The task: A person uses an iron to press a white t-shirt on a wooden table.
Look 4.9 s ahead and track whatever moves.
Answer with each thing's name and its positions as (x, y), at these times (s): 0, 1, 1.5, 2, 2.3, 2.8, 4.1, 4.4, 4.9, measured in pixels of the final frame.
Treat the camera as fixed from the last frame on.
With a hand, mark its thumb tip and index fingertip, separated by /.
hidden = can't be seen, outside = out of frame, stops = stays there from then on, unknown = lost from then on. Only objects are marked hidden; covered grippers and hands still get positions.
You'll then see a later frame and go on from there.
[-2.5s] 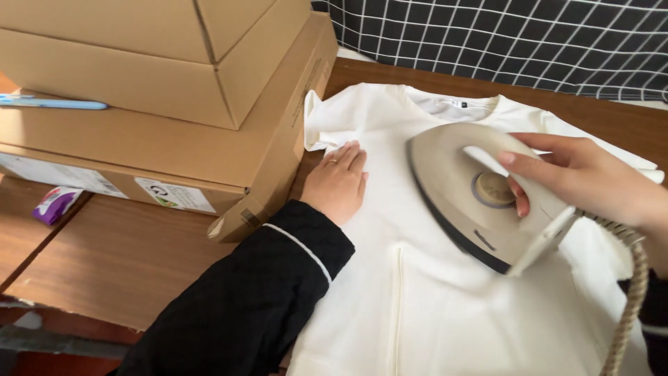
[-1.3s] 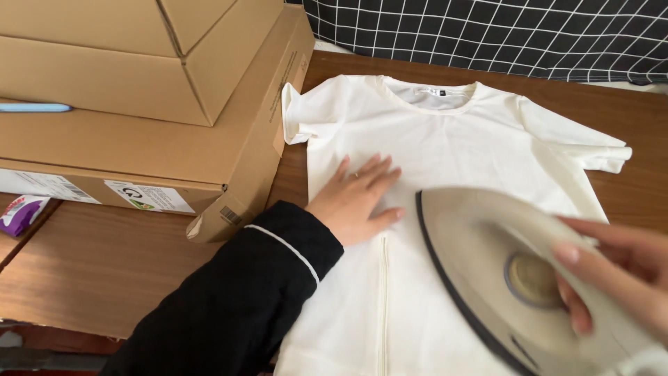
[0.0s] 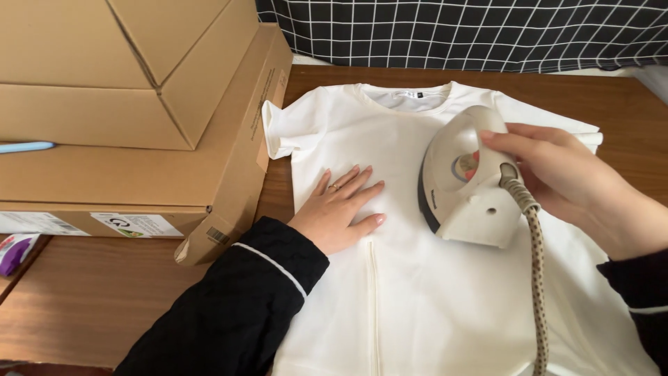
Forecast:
beige corded iron: (473, 178) outside outside outside outside (638, 186) (626, 190) (632, 195) (625, 183)
white t-shirt: (438, 245) (438, 245) (402, 201) (384, 200) (401, 213) stops
left hand: (380, 216)/(382, 186) (396, 251)/(397, 200) (373, 189)/(391, 152) (558, 213)/(555, 191) (567, 241)/(567, 234) (565, 248)/(558, 215) (558, 243)/(546, 227) (556, 243)/(538, 224) (552, 246)/(537, 225)
right hand: (485, 134)/(472, 145) outside unknown

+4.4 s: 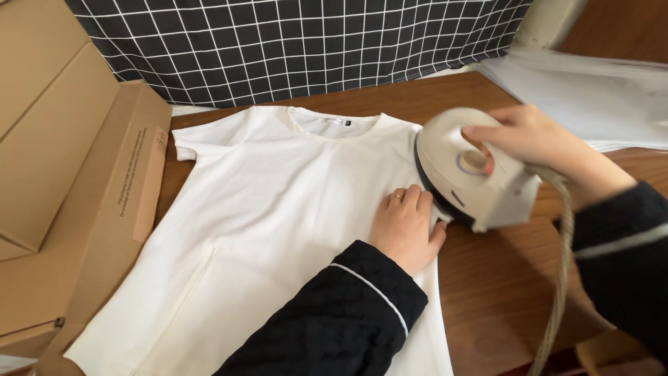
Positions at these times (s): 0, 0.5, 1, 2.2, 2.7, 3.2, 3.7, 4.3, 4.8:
beige corded iron: (475, 169) (471, 160) (501, 187) (493, 175) (480, 164) (505, 177) (529, 169) (507, 171) (496, 182)
left hand: (442, 222)/(425, 209) (440, 226)/(426, 210) (443, 226)/(436, 201) (446, 226)/(447, 205) (442, 222)/(443, 204) (437, 224)/(443, 211) (436, 222)/(443, 213) (435, 221)/(429, 218) (434, 221)/(425, 218)
right hand: (465, 131)/(474, 147) (457, 129)/(464, 135) (492, 156)/(499, 171) (481, 136)/(491, 154) (470, 128)/(489, 144) (494, 139)/(504, 155) (526, 132)/(544, 142) (496, 129)/(507, 141) (485, 141)/(491, 153)

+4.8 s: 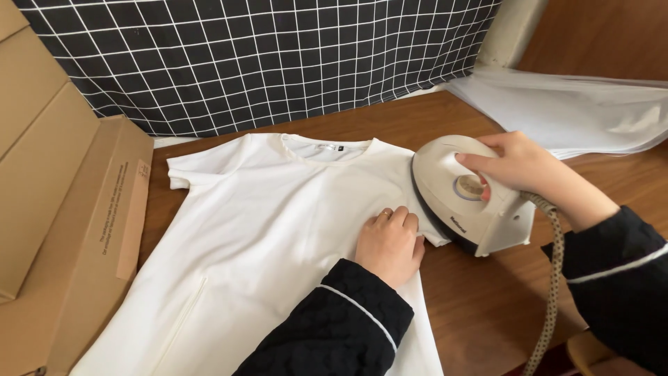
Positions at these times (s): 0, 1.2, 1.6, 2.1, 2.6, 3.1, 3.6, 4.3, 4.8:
beige corded iron: (471, 194) (459, 196) (490, 202) (547, 200) (457, 195) (540, 200) (499, 187) (506, 196) (532, 188)
left hand: (418, 236)/(409, 233) (412, 239)/(405, 228) (412, 236)/(409, 231) (418, 236)/(414, 234) (410, 236)/(412, 238) (394, 238)/(411, 244) (394, 242)/(409, 247) (395, 236)/(406, 246) (393, 241)/(409, 247)
right hand: (457, 156)/(464, 167) (451, 152)/(450, 164) (477, 157)/(485, 147) (531, 151)/(548, 138) (447, 154)/(458, 136) (537, 159)/(546, 141) (489, 140)/(496, 124) (504, 152)/(509, 136) (516, 138)/(531, 121)

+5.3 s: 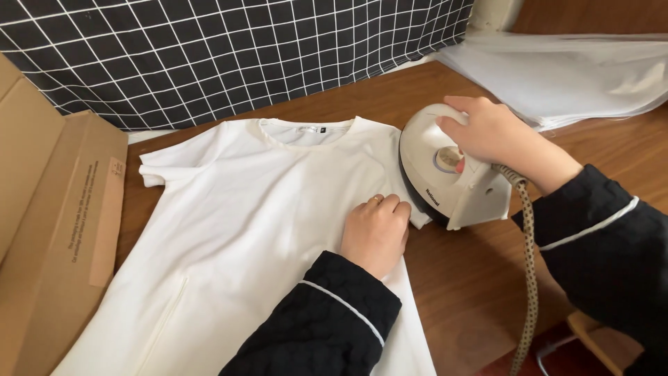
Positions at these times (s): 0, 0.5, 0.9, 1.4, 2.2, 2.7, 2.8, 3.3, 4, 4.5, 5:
beige corded iron: (452, 167) (504, 163) (535, 160) (451, 164) (537, 161) (449, 168) (455, 170) (524, 169) (437, 173) (487, 166) (548, 157)
left hand: (399, 221)/(398, 223) (387, 219)/(398, 228) (383, 225)/(401, 228) (398, 220)/(400, 220) (384, 226)/(402, 227) (400, 221)/(397, 227) (401, 221)/(398, 227) (382, 227)/(401, 226) (400, 223)/(404, 223) (404, 223)/(405, 223) (406, 222)/(413, 227)
right hand: (434, 125)/(444, 104) (497, 117)/(505, 97) (510, 109)/(523, 91) (433, 122)/(440, 102) (521, 106)/(532, 89) (432, 123)/(441, 103) (437, 126)/(447, 106) (516, 115)/(521, 101) (417, 129)/(426, 106) (467, 119)/(478, 101) (528, 95)/(539, 85)

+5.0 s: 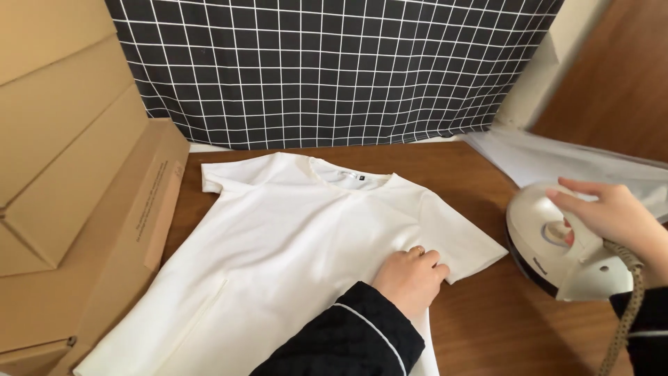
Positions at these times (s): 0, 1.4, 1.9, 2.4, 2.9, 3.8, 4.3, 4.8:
beige corded iron: (562, 241) (529, 233) (480, 237) (532, 242) (489, 237) (530, 242) (546, 244) (568, 248)
white t-shirt: (301, 274) (301, 274) (301, 274) (301, 274) (301, 274) (350, 285) (415, 261) (495, 308)
left hand: (426, 274)/(432, 280) (435, 280)/(430, 284) (435, 282)/(429, 285) (435, 280)/(431, 287) (435, 267)/(428, 275) (309, 348)/(335, 286) (464, 269)/(437, 237) (402, 243)/(403, 235)
right hand: (549, 187)/(558, 181) (525, 184)/(532, 172) (475, 190)/(476, 178) (531, 197)/(537, 189) (485, 194)/(484, 179) (540, 192)/(539, 186) unknown

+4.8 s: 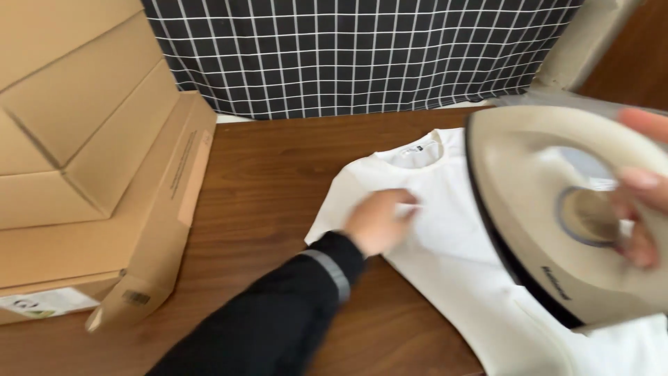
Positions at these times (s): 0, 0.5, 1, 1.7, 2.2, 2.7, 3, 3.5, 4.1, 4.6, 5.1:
beige corded iron: (574, 214) (388, 192) (380, 190) (379, 225) (375, 228) (362, 237) (362, 237) (352, 243) (317, 232) (329, 242) (306, 245)
white t-shirt: (491, 266) (508, 234) stops
left hand: (415, 210)/(418, 203) (366, 265)/(321, 217) (378, 301)/(372, 290) (332, 257)/(324, 263) (326, 254)/(319, 250) (312, 238)/(310, 237) (339, 203)/(345, 206) (364, 195)/(364, 215) (336, 186)/(335, 202) (356, 195)/(350, 217) (330, 202)/(328, 216)
right hand: (626, 169)/(623, 111) (365, 156)/(375, 129) (359, 156)/(365, 134) (360, 197)/(361, 170) (355, 196)/(353, 172) (373, 158)/(373, 164) (379, 214)/(374, 204) (382, 209)/(376, 202) (384, 208)/(377, 201) (394, 209)/(379, 200) (390, 209)/(378, 200)

